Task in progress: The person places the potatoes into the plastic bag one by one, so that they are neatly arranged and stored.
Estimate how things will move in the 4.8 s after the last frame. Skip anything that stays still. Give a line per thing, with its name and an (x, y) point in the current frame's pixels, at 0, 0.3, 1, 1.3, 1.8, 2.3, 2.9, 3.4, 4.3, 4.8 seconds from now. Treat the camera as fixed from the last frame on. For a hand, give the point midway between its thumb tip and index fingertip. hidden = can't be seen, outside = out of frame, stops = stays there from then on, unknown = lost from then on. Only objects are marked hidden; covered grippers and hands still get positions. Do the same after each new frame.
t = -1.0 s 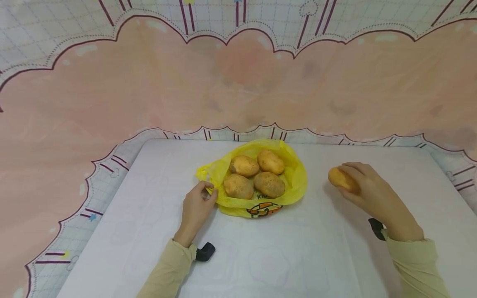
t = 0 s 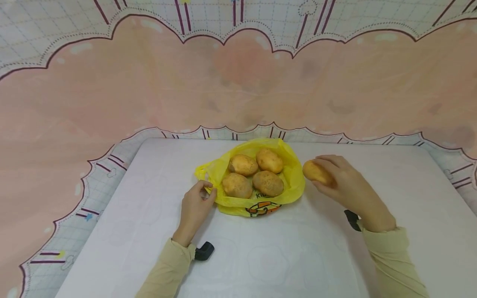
oblong yellow potato: (318, 173) (313, 172) (295, 170) (287, 168) (278, 167) (268, 167) (260, 167) (256, 168) stops
right hand: (309, 174) (304, 173) (285, 170) (278, 168) (267, 167) (259, 168) (251, 167) (248, 168) stops

